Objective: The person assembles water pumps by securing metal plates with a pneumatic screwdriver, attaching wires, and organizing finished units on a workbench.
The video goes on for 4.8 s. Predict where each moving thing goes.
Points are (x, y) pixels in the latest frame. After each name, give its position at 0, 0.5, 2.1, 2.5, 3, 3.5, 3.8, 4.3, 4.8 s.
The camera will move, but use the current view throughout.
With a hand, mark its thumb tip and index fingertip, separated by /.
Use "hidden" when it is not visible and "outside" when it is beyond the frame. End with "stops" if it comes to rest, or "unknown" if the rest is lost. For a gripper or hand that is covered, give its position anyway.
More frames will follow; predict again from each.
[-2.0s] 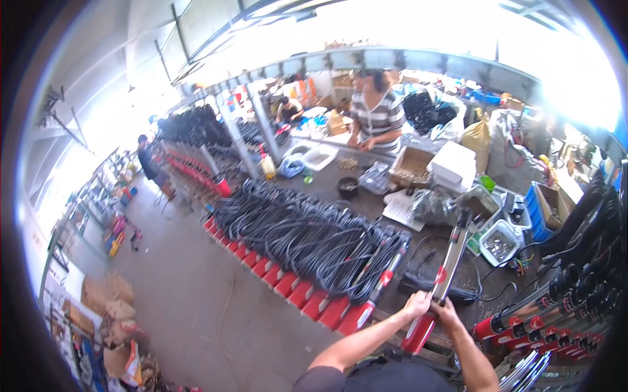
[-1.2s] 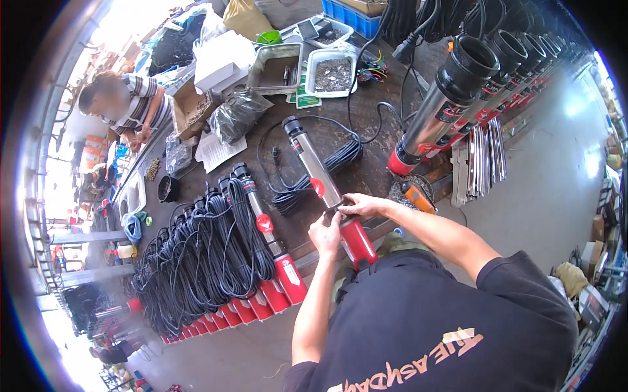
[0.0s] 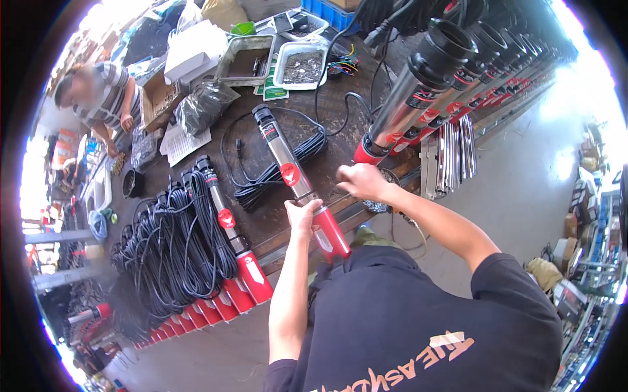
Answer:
orange pneumatic screwdriver: (386, 190) (386, 190) (410, 190) (367, 192) (348, 177) stops
right hand: (340, 186)/(343, 179) (379, 201)/(378, 200) (406, 178)/(396, 180) (350, 183)/(356, 153) (332, 174)/(339, 165) stops

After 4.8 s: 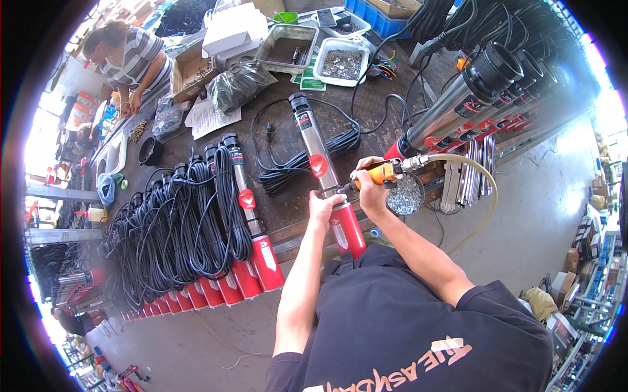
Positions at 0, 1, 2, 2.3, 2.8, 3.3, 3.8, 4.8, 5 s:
orange pneumatic screwdriver: (377, 174) (377, 178) (461, 209) (474, 220) (460, 212) (429, 216) (377, 189) (374, 182) (375, 181)
left hand: (343, 197)/(326, 191) (343, 196)/(326, 192) (401, 201)/(400, 200) (411, 190)/(408, 194) (386, 190)/(394, 194) (363, 198)/(370, 201) (333, 202)/(339, 200) (325, 182)/(328, 192) (335, 187)/(330, 192)
right hand: (358, 172)/(367, 163) (356, 175)/(363, 168) (445, 194)/(456, 187) (460, 205)/(472, 198) (444, 199)/(454, 189) (411, 205)/(419, 195) (358, 188)/(364, 182) (352, 181)/(357, 176) (357, 179)/(361, 174)

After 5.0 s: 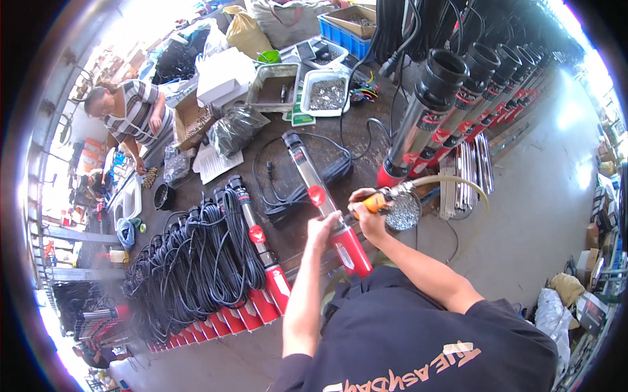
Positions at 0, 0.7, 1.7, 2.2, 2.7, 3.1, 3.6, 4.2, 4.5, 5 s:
orange pneumatic screwdriver: (371, 204) (378, 209) (326, 155) (327, 138) (323, 134) (322, 130) (338, 143) (326, 139) (323, 133) (316, 132)
left hand: (338, 214)/(335, 219) (321, 213)/(329, 214) (312, 162)/(320, 163) (315, 163)/(319, 159) (303, 189)/(306, 185) (300, 173)/(308, 175) (315, 164)/(322, 166) (315, 156)/(321, 158) (318, 158)/(319, 154) (349, 214)/(322, 215)
right hand: (355, 205)/(357, 199) (359, 207)/(363, 194) (318, 156)/(319, 147) (317, 141)/(318, 132) (313, 139)/(315, 131) (310, 134)/(311, 126) (326, 145)/(326, 134) (317, 141)/(316, 133) (314, 135)/(313, 126) (304, 140)/(305, 134)

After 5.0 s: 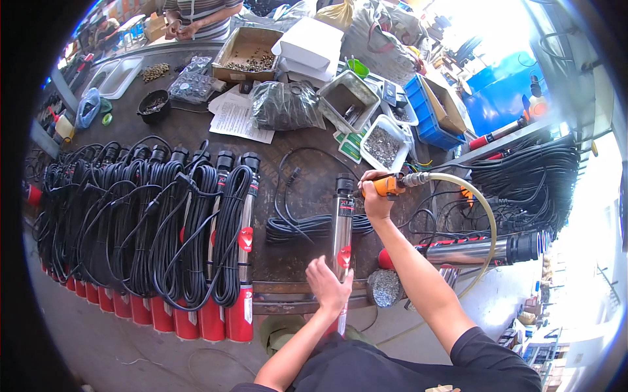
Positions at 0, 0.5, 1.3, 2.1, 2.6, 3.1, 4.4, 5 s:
steel and red water pump: (341, 253) (334, 259) (295, 261) (324, 270) (329, 272) stops
orange pneumatic screwdriver: (386, 186) (416, 284) (395, 287) stops
long metal cable guard strip: hidden hidden hidden hidden (435, 283) (433, 305) (381, 307) (378, 281)
coiled black power cable: (314, 226) (314, 226) (314, 226) (314, 226) (314, 226) (314, 226) (330, 224) (329, 222)
left hand: (350, 270)/(324, 257) (342, 284)/(312, 264) (306, 294)/(278, 273) (332, 290)/(307, 278) (319, 287)/(295, 273) (360, 308)/(356, 302) (304, 141)/(288, 139) (296, 209)/(291, 215)
right hand: (363, 181)/(370, 177) (420, 274)/(422, 256) (316, 223)/(295, 235) (327, 341)/(318, 333) (431, 287)/(431, 289) (438, 303)/(434, 306) (371, 332)/(372, 328) (372, 315)/(372, 309)

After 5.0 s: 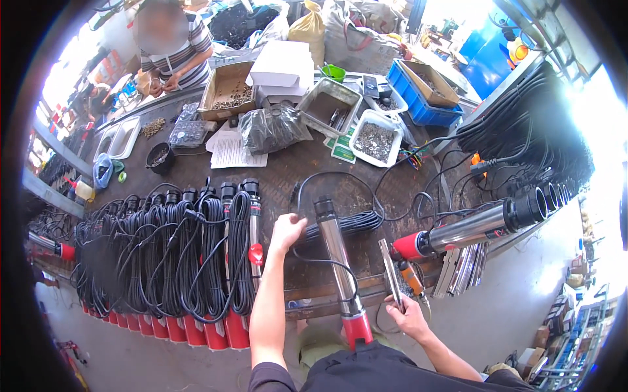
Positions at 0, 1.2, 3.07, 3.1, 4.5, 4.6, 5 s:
long metal cable guard strip: (391, 274) (323, 180) (339, 243) (341, 246) (334, 234) stops
coiled black power cable: (336, 225) (331, 228) (322, 230) stops
left hand: (303, 219)/(301, 226) (330, 190)/(335, 190) (332, 209)/(317, 204) (335, 219)/(313, 208) (343, 234)/(319, 222) (343, 234)/(320, 222) (345, 234)/(324, 219)
right hand: (389, 308)/(388, 303) (330, 208)/(336, 204) (342, 270)/(348, 254) (342, 270)/(348, 254) (368, 245)/(367, 241) (348, 227)/(348, 223) (331, 212)/(335, 208)

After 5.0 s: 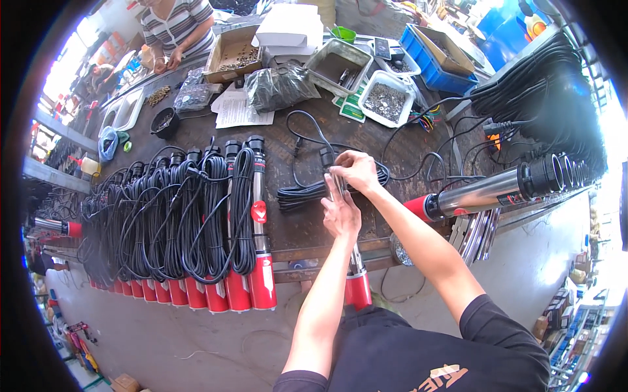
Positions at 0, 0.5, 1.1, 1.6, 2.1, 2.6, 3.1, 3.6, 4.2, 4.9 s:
orange pneumatic screwdriver: hidden hidden (414, 238) (470, 256) (411, 177) (373, 150) stops
right hand: (333, 169)/(337, 165) (338, 171)/(337, 166) (417, 232)/(407, 232) (469, 261)/(457, 256) (390, 169)/(400, 145) (358, 145)/(363, 140) stops

